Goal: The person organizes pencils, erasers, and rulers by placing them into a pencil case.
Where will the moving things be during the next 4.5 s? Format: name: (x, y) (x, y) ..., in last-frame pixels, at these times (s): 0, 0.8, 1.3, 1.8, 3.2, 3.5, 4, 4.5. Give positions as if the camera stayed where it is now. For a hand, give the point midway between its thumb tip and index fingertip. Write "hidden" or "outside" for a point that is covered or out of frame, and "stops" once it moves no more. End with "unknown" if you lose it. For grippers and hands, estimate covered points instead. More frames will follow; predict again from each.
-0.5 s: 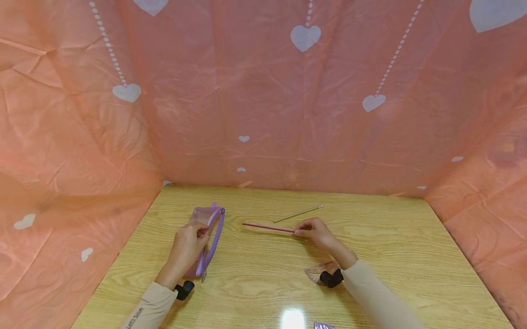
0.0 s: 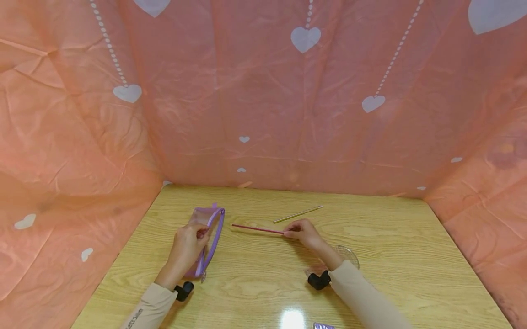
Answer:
red pencil: (259, 229) (245, 225) (236, 225) (228, 224) (221, 222) (220, 222) (217, 223) (214, 226)
right hand: (281, 233) (264, 231) (254, 231) (245, 231) (232, 228) (230, 229) (224, 232) (221, 236)

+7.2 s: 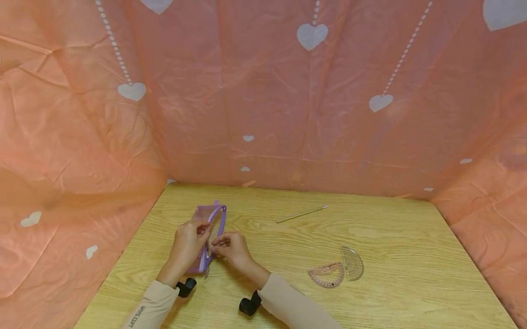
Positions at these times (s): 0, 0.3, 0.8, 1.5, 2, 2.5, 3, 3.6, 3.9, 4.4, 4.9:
right hand: (209, 247) (210, 246) (215, 242) (232, 232) (242, 229) (256, 225) (268, 220) (276, 217) (283, 215) (292, 214) (302, 212)

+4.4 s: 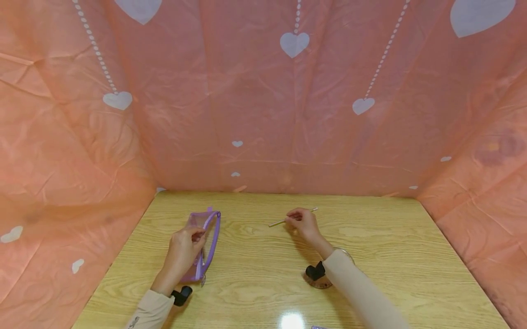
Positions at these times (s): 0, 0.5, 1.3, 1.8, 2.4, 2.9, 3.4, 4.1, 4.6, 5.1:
right hand: (284, 217) (293, 214) (298, 212) (300, 213) (303, 212) (304, 213) (304, 213) (305, 214) stops

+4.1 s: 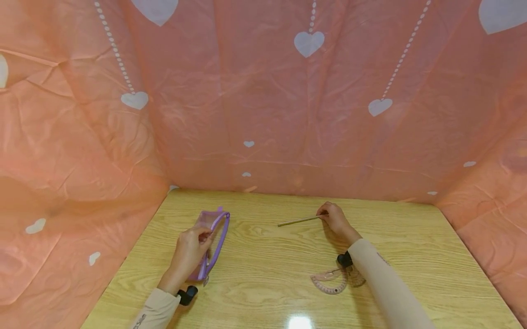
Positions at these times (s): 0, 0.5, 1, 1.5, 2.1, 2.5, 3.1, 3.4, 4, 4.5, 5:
yellow pencil: (302, 220) (301, 219) (301, 219) (297, 221) (292, 223) (288, 224) (282, 225) (274, 228) (259, 232) (250, 229) (245, 228)
right hand: (316, 216) (317, 218) (318, 219) (314, 223) (310, 226) (306, 229) (300, 231) (292, 233) (277, 236) (268, 233) (264, 233)

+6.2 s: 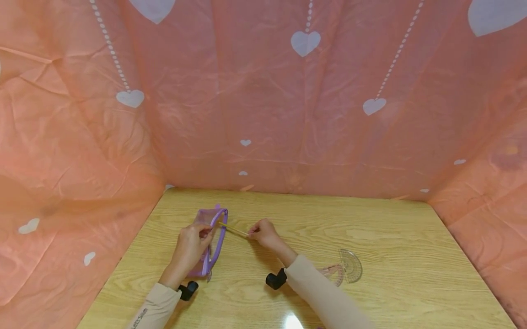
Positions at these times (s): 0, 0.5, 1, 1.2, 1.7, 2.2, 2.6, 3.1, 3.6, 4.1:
yellow pencil: (231, 228) (229, 228) (227, 227) (226, 226) (225, 226) (223, 227) (222, 228) (221, 229) (219, 231) (218, 234)
right hand: (245, 236) (242, 235) (238, 234) (236, 234) (235, 234) (233, 236) (231, 237) (230, 239) (226, 241) (222, 244)

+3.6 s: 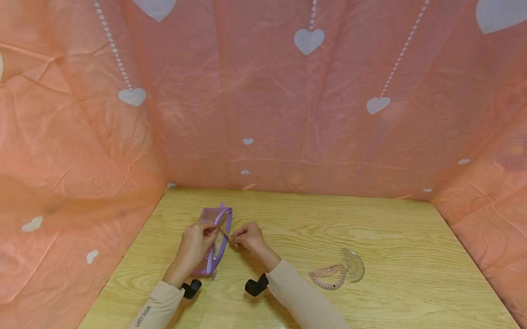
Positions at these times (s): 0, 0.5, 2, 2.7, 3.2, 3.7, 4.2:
yellow pencil: (221, 230) (219, 233) (215, 242) (213, 245) hidden hidden hidden
right hand: (228, 240) (224, 243) (213, 249) (212, 248) (219, 244) (229, 242) (243, 243)

